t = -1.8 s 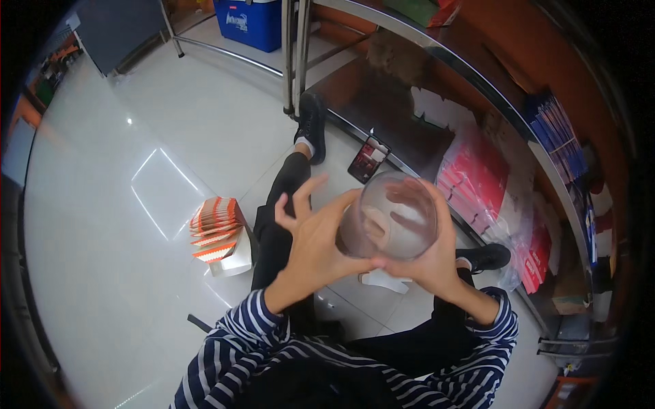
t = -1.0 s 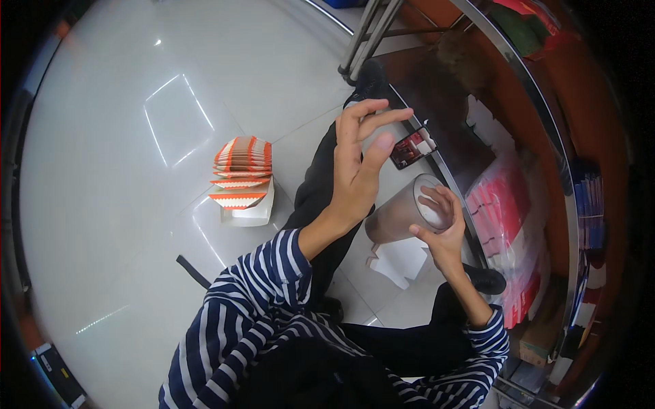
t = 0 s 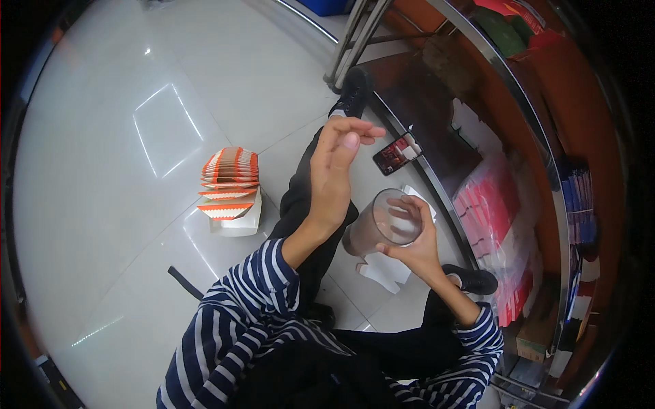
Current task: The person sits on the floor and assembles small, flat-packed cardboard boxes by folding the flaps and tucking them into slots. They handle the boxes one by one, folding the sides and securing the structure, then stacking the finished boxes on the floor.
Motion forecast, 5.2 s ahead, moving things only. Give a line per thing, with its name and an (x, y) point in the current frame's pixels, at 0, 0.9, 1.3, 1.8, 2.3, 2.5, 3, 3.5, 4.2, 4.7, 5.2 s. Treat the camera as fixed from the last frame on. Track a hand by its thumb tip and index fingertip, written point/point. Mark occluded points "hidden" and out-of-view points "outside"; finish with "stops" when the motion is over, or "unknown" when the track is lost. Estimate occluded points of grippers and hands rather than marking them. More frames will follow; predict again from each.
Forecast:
translucent plastic cup: (383, 222) (461, 163) (456, 155) (467, 153) stops
printed cardboard food box: (389, 266) (389, 266) (389, 266) (389, 266) (389, 266) (421, 241) (443, 247) (571, 277) (574, 281) (611, 270) (613, 254)
left hand: (346, 133)/(369, 125) (367, 151)/(380, 145) (381, 157)/(391, 153) (372, 148)/(382, 146) (377, 152)/(383, 150) (380, 153)/(385, 149) (391, 165)/(391, 159) (489, 235)/(495, 223) (465, 248)/(466, 244) (459, 265)/(459, 268) (461, 265)/(462, 264)
right hand: (377, 250)/(404, 198) (464, 150)/(488, 162) (462, 145)/(486, 161) (368, 278)/(375, 261) (371, 281)/(375, 262) (371, 283)/(374, 262) (394, 271)/(395, 266) (521, 262)/(528, 255) (479, 252)/(477, 245) (475, 275)/(476, 267) (468, 278)/(478, 263)

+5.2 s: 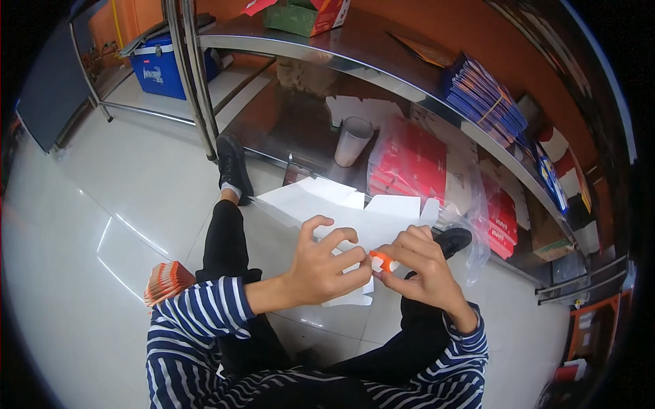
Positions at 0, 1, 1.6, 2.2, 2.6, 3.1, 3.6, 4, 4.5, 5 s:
printed cardboard food box: (358, 221) (371, 229) (353, 241) (364, 254) (367, 265) (370, 273) (368, 275) (368, 273) (367, 267) (373, 243)
left hand: (364, 267)/(360, 267) (349, 246)/(348, 217) (347, 248)/(347, 232) (332, 253)/(347, 244) (344, 273)/(353, 266) (350, 284)/(357, 279) (349, 278)/(356, 274) (361, 274)/(368, 260) (365, 270)/(371, 248) (352, 233)/(352, 203)
right hand: (383, 273)/(382, 255) (411, 247)/(409, 243) (372, 249)/(373, 244) (383, 249)/(381, 246) (383, 264)/(377, 264) (380, 270)/(375, 271) (370, 282)/(374, 278) (369, 283)/(381, 273) (374, 282)/(374, 272) (389, 266)/(390, 254)

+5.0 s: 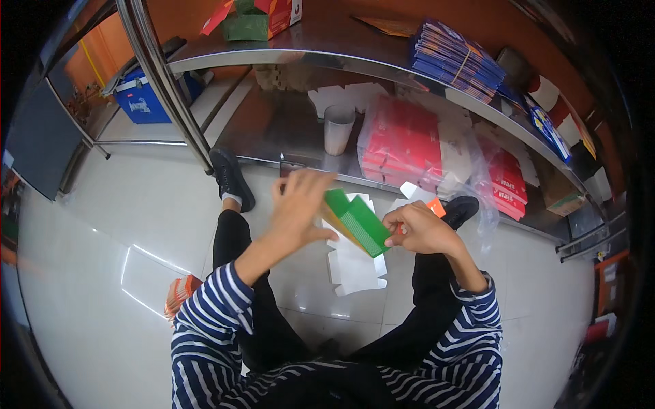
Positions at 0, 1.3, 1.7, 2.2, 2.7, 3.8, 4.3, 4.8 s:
printed cardboard food box: (368, 225) (362, 169) (358, 169) (373, 190) (362, 197) (348, 182) (350, 172) (344, 175)
left hand: (343, 219)/(337, 190) (351, 222)/(351, 201) (350, 223)/(350, 204) (352, 252)/(356, 230) (328, 214)/(326, 181) (348, 209)/(351, 201) (346, 213)/(353, 203) (347, 215)/(350, 211)
right hand: (388, 246)/(388, 233) (379, 214)/(371, 205) (375, 217)/(366, 208) (362, 230)/(363, 218) (406, 209)/(394, 195) (368, 206)/(364, 193) (372, 207)/(366, 194) (360, 221)/(359, 205)

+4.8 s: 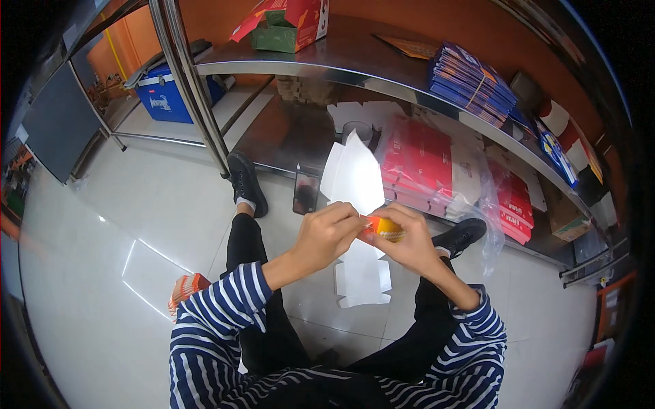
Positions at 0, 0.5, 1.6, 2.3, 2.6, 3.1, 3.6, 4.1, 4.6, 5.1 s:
printed cardboard food box: (360, 189) (348, 188) (321, 212) (323, 218) (348, 233) (417, 215) (373, 251) (353, 279) (355, 292) (369, 280)
left hand: (360, 227)/(362, 223) (360, 232)/(356, 201) (352, 248)/(350, 240) (348, 259)/(349, 255) (362, 269)/(370, 255) (323, 299)/(336, 271) (372, 252)/(364, 246) (364, 288)/(371, 287) (322, 306)/(330, 300) (364, 274)/(366, 260)
right hand: (371, 233)/(372, 219) (376, 231)/(374, 220) (366, 248)/(363, 241) (364, 254)/(367, 243) (372, 264)/(363, 256) (447, 204)/(440, 201) (405, 244)/(394, 244) (380, 255)/(373, 246) (388, 269)/(380, 263) (379, 262)/(375, 255)

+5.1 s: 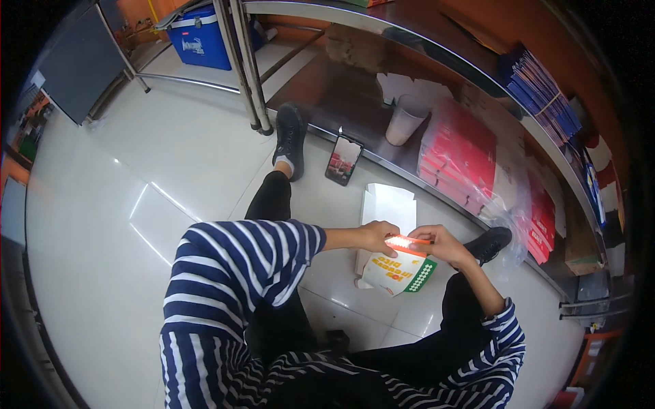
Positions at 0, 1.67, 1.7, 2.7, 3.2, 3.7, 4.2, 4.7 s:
printed cardboard food box: (397, 266) (394, 235) (394, 230) (427, 201) (425, 208) (425, 225) (436, 226) (431, 228)
left hand: (395, 258)/(397, 243) (399, 218)/(400, 216) (401, 220)/(403, 218) (398, 240)/(415, 231) (393, 242)/(406, 237) (386, 240)/(395, 231) (396, 238)/(409, 224) (420, 217)/(440, 162)
right hand: (413, 250)/(409, 241) (416, 230)/(419, 223) (416, 230)/(420, 223) (421, 239)/(417, 232) (413, 239)/(410, 235) (400, 240)/(401, 237) (404, 238)/(406, 234) (430, 211)/(425, 211)

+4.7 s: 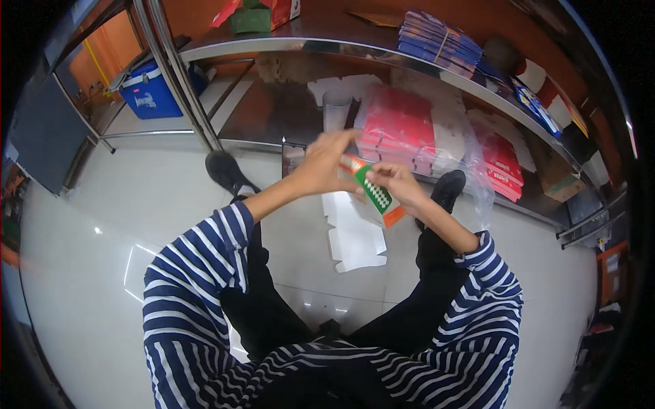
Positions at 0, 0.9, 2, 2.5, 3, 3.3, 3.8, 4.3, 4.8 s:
printed cardboard food box: (375, 190) (339, 179) (219, 135) (160, 296) (131, 304) (143, 303) (152, 291) (189, 300) (197, 295)
left hand: (358, 183)/(357, 131) (329, 141)/(332, 144) (169, 237)/(134, 160) (202, 290)/(167, 257) (192, 266)/(184, 260) (193, 266)/(187, 260) (225, 316)/(221, 311) (242, 307)/(220, 289) (233, 304)/(216, 288)
right hand: (367, 176)/(365, 179) (373, 141)/(367, 147) (273, 107)/(270, 98) (235, 269)/(222, 252) (202, 260)/(190, 262) (209, 269)/(204, 270) (217, 285)/(214, 280) (204, 264)/(205, 249) (382, 264)/(371, 242)

